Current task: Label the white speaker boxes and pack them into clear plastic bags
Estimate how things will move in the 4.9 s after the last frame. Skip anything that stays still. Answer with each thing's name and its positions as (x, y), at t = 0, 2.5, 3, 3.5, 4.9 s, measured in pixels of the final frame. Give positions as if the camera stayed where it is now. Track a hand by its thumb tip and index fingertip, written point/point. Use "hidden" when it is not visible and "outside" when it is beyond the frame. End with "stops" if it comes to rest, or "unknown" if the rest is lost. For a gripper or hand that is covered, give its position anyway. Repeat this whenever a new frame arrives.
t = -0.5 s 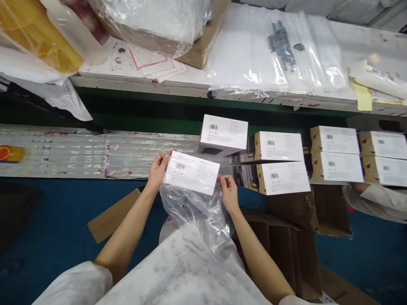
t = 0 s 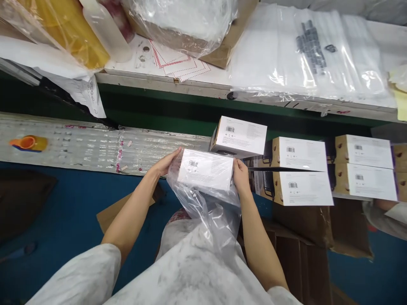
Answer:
white speaker box: (205, 173) (139, 149) (86, 140) stops
clear plastic bag: (207, 208) (130, 147) (78, 144) (70, 142) (70, 142)
clear plastic bag: hidden hidden hidden (328, 49) (247, 212)
left hand: (183, 148)/(183, 157) (98, 143)/(107, 132) unknown
right hand: (231, 159)/(233, 169) (147, 156)/(144, 133) (110, 163)/(105, 159) (283, 56)/(277, 64) (275, 160)/(271, 169)

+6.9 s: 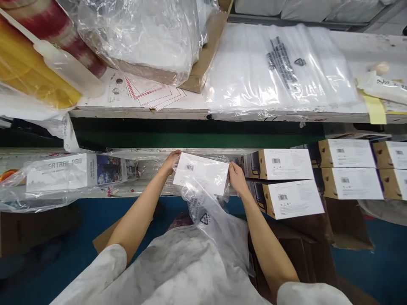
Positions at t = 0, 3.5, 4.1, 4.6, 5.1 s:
white speaker box: (202, 174) (48, 161) stops
clear plastic bag: (210, 212) hidden hidden (23, 149) (23, 149)
clear plastic bag: hidden hidden (288, 69) (376, 129) outside
right hand: (227, 160)/(228, 170) (154, 187)/(162, 187) (314, 159)/(302, 161) (311, 142)/(293, 125) (396, 182)/(361, 186)

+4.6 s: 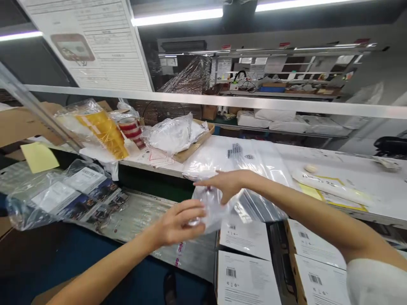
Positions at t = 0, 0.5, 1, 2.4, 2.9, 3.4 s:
clear plastic bag: (238, 195) (240, 284) outside outside outside outside
left hand: (198, 228)/(205, 236) (168, 221)/(172, 231) (173, 271)/(186, 252) outside outside outside
right hand: (212, 197)/(197, 183) (216, 217)/(214, 223) (222, 269)/(228, 279) outside outside (286, 294)/outside

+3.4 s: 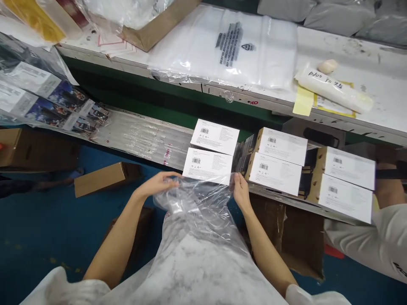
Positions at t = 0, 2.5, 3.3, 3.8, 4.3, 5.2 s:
white speaker box: (207, 167) (148, 151) (67, 96) (66, 95) (66, 100) (66, 100)
clear plastic bag: (198, 212) (143, 153) (62, 97) (65, 97) (60, 105) (60, 105)
clear plastic bag: hidden hidden (14, 145) (89, 145) (73, 124) (218, 197)
left hand: (181, 183)/(180, 181) (133, 131)/(147, 141) (50, 98)/(50, 93) (43, 93)/(47, 94) (88, 134)/(90, 128) (185, 141)/(187, 141)
right hand: (236, 172)/(235, 183) (150, 123)/(155, 122) (87, 116)/(85, 104) (91, 119)/(97, 101) (91, 143)/(91, 114) (235, 156)/(235, 173)

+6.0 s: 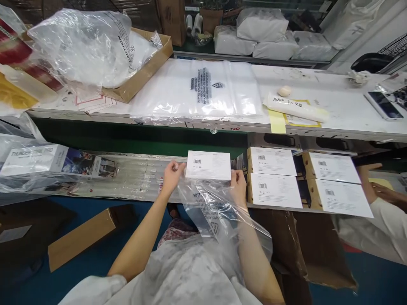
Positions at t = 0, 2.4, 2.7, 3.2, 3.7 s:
white speaker box: (209, 166) (182, 188) (131, 167) (97, 166) (117, 204)
clear plastic bag: (219, 216) (183, 201) (141, 172) (112, 167) (126, 206)
left hand: (186, 162)/(176, 170) (157, 174)/(169, 173) (98, 174)/(102, 157) (52, 178)/(58, 173) (55, 220)/(70, 212)
right hand: (233, 170)/(232, 177) (193, 175)/(194, 168) (137, 178)/(142, 161) (103, 179)/(104, 183) (133, 180)/(135, 185)

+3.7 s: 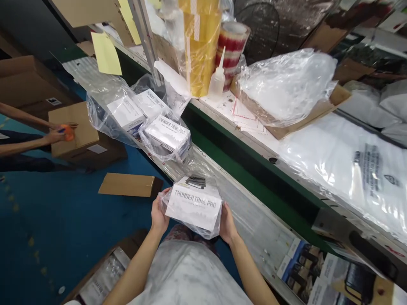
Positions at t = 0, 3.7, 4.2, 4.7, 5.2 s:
white speaker box: (193, 206) (152, 148) stops
clear plastic bag: (193, 208) (147, 153) stops
clear plastic bag: hidden (366, 175) (366, 175) outside outside
left hand: (162, 195)/(168, 192) (165, 184)/(174, 177) (348, 165)/(332, 157) outside outside
right hand: (225, 201)/(214, 200) (207, 193)/(207, 196) (327, 302)/(301, 277) outside outside

